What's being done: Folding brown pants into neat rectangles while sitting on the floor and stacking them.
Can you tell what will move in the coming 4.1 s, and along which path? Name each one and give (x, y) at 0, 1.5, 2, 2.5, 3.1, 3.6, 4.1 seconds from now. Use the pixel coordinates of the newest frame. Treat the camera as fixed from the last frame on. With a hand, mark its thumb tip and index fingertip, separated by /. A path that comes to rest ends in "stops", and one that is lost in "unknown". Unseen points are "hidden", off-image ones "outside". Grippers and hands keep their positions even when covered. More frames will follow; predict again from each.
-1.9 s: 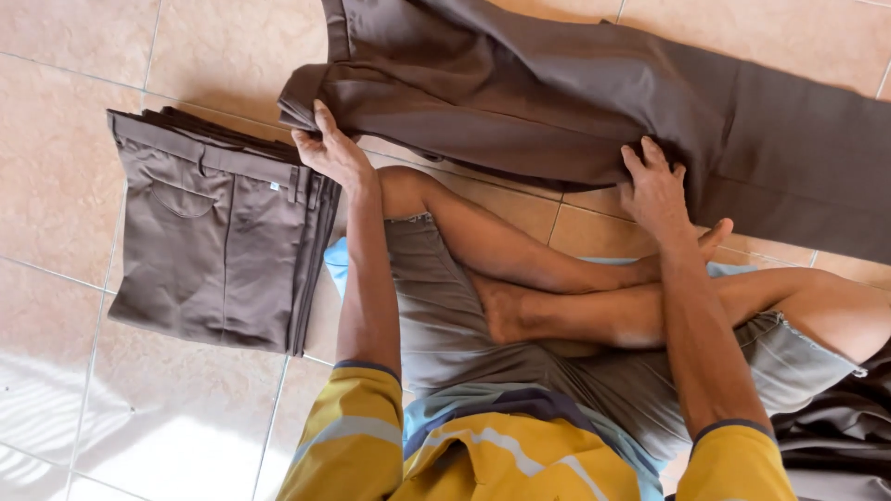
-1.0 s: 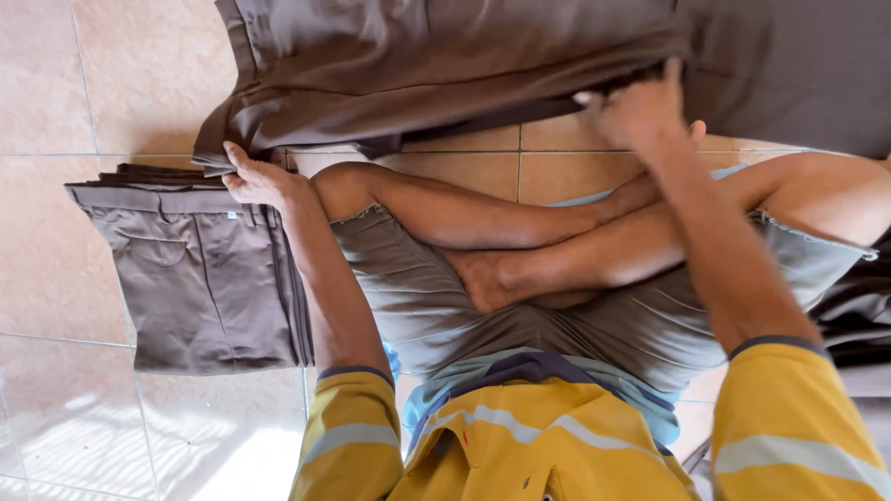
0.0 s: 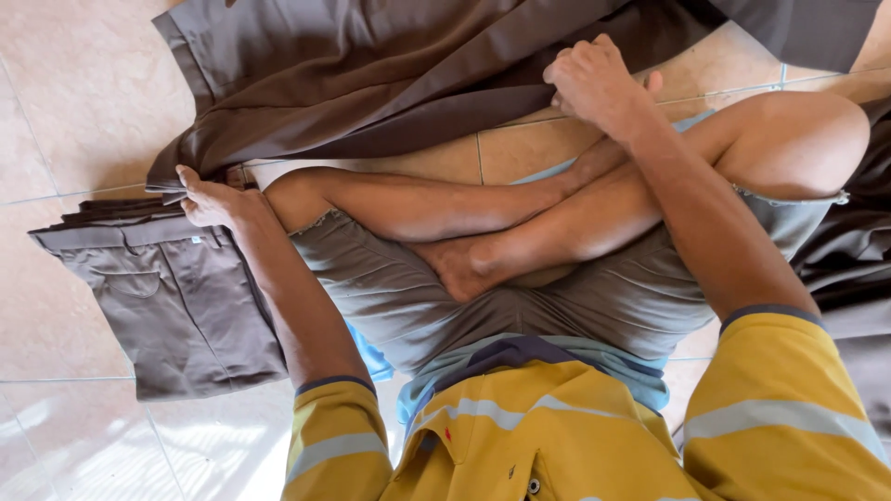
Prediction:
brown pants: (445, 63) (461, 58) (453, 70) (430, 59) (404, 43) outside (323, 45)
left hand: (180, 172)/(193, 178) (182, 179)/(191, 181) (187, 183)/(198, 191) (187, 192)/(199, 197) (509, 71)/(459, 2) (311, 36)/outside (193, 57)/(176, 36)
right hand: (569, 96)/(569, 89) (587, 38)/(579, 30) (560, 92)/(564, 79) (596, 23)/(603, 22) (567, 9)/(575, 10) (586, 5)/outside outside

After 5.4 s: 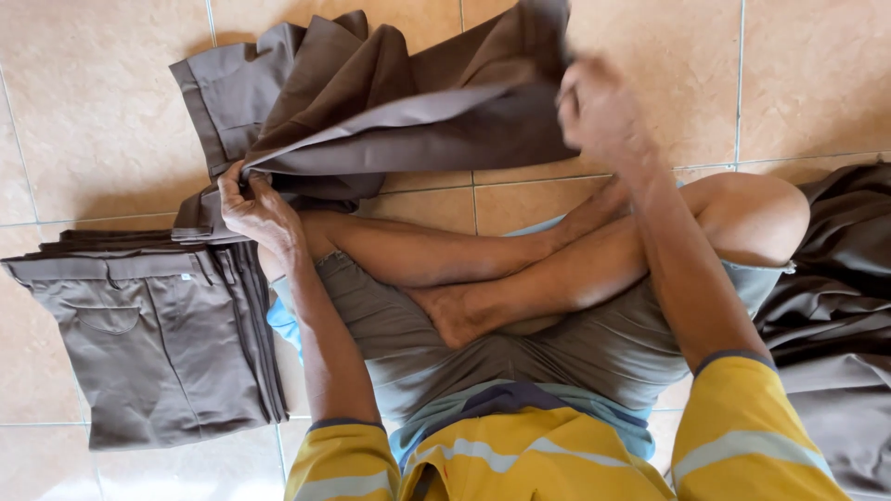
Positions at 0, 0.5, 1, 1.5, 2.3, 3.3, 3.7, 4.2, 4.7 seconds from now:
brown pants: (369, 118) (341, 125) (349, 125) (284, 9) (383, 74) (380, 81) (399, 80) (380, 85) (424, 85)
left hand: (253, 175)/(252, 163) (259, 184)/(252, 162) (276, 173)/(276, 152) (175, 31)/outside (359, 174)/(357, 159) (382, 178)/(367, 149) (385, 184)/(368, 150) (387, 183)/(372, 154) (399, 183)/(380, 154)
right hand: (567, 102)/(571, 85) (574, 107)/(565, 74) (626, 77)/(603, 56) (674, 10)/outside (619, 71)/(627, 73) (626, 81)/(643, 74) (656, 64)/(675, 59) (587, 66)/(610, 60) (628, 60)/(672, 40)

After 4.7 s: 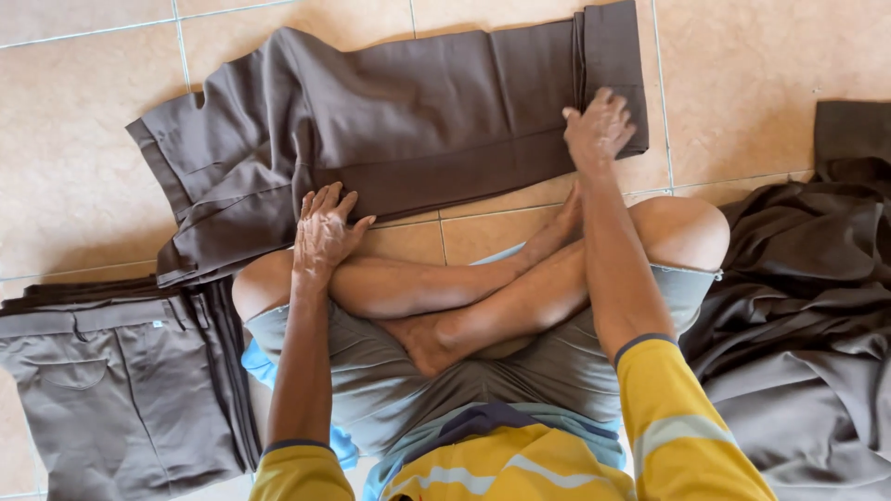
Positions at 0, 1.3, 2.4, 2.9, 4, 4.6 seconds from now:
brown pants: (397, 132) (395, 144) (388, 140) (391, 145) (385, 135) (379, 135)
left hand: (374, 220)/(355, 194) (375, 225)/(361, 199) (420, 176)/(412, 176) (419, 177)/(396, 171) (422, 194)/(417, 175) (412, 196)/(412, 181)
right hand: (576, 111)/(610, 95) (501, 137)/(535, 116) (584, 104)/(602, 108) (591, 113)/(612, 115) (576, 127)/(597, 119) (577, 112)/(586, 107)

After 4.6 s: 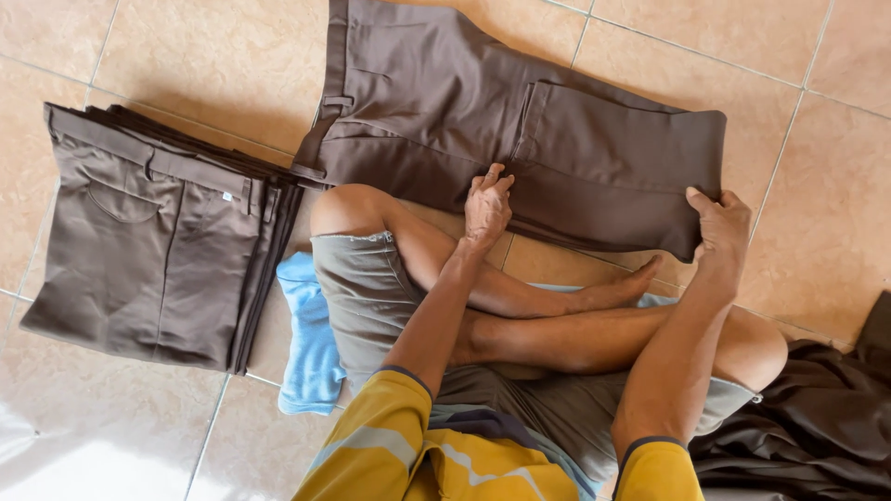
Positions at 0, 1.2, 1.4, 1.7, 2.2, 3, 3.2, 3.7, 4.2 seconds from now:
brown pants: (504, 128) (429, 94) (445, 95) (512, 119) (501, 134) (492, 143) (494, 144) stops
left hand: (504, 196)/(512, 183) (408, 140)/(392, 157) (423, 138)/(408, 156) (418, 135)/(408, 150) (460, 179)/(420, 144) (519, 179)/(460, 157) (522, 181)/(459, 157) (528, 180)/(463, 156) (532, 182)/(469, 154)
right hand: (693, 194)/(700, 193) (503, 144)/(520, 148) (530, 143)/(543, 145) (585, 168)/(593, 176) (571, 182)/(582, 187) (601, 133)/(606, 126) (632, 121)/(635, 131) (618, 138)/(629, 134) (628, 145)/(617, 175)

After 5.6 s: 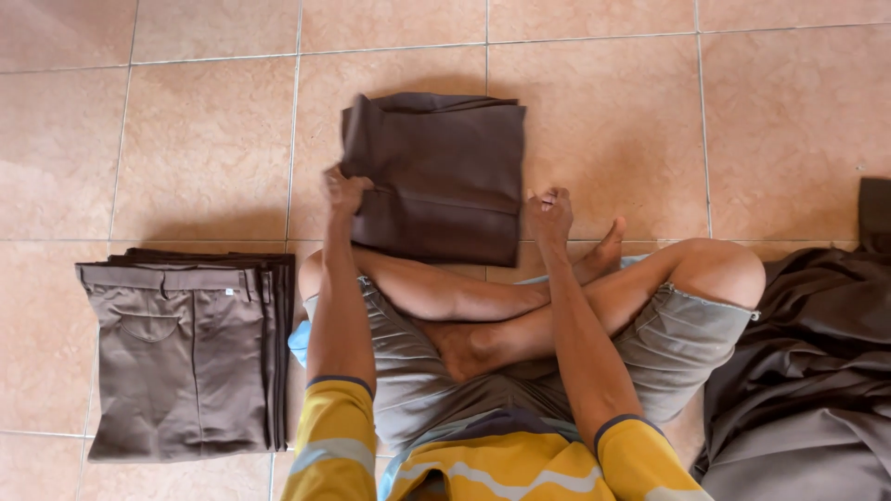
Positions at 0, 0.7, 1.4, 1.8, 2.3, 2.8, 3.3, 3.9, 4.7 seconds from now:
brown pants: (439, 178) (476, 145) (503, 137) (506, 147) (504, 141) (502, 134) (502, 136) (503, 137) (490, 142)
left hand: (377, 184)/(355, 168) (527, 181)/(531, 162) (418, 194)/(407, 189) (451, 223)/(445, 220) (465, 225)/(456, 223) (399, 177)/(395, 173) (393, 172)/(384, 170) (390, 174)/(385, 171) (421, 203)/(385, 210)
right hand: (529, 191)/(547, 191) (565, 173)/(543, 183) (584, 178)/(585, 183) (593, 172)/(614, 156) (528, 183)/(555, 150) (509, 256)/(524, 243) (530, 271)/(531, 252) (526, 276)/(530, 251) (514, 270)/(521, 259)

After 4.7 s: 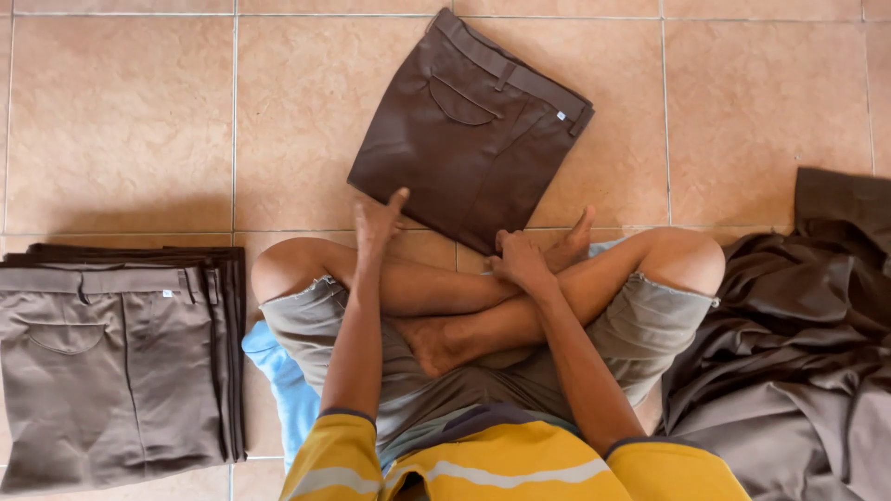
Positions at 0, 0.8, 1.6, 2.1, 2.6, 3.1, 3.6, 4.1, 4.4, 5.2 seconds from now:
brown pants: (471, 132) (419, 124) (438, 143) (446, 140) stops
left hand: (398, 193)/(358, 199) (406, 175)/(356, 159) (426, 185)/(371, 150) (428, 187)/(372, 151) (427, 185)/(375, 150) (426, 143)/(378, 113) (425, 156)/(370, 125) (426, 173)/(373, 140) (426, 173)/(376, 140) (420, 165)/(365, 137)
right hand: (495, 263)/(502, 252) (513, 149)/(531, 142) (514, 189)/(540, 163) (483, 180)/(513, 152) (480, 186)/(512, 159) (480, 186)/(514, 158) (478, 181)/(512, 155) (466, 171)/(498, 135) (508, 154)/(533, 134) (500, 156)/(534, 132)

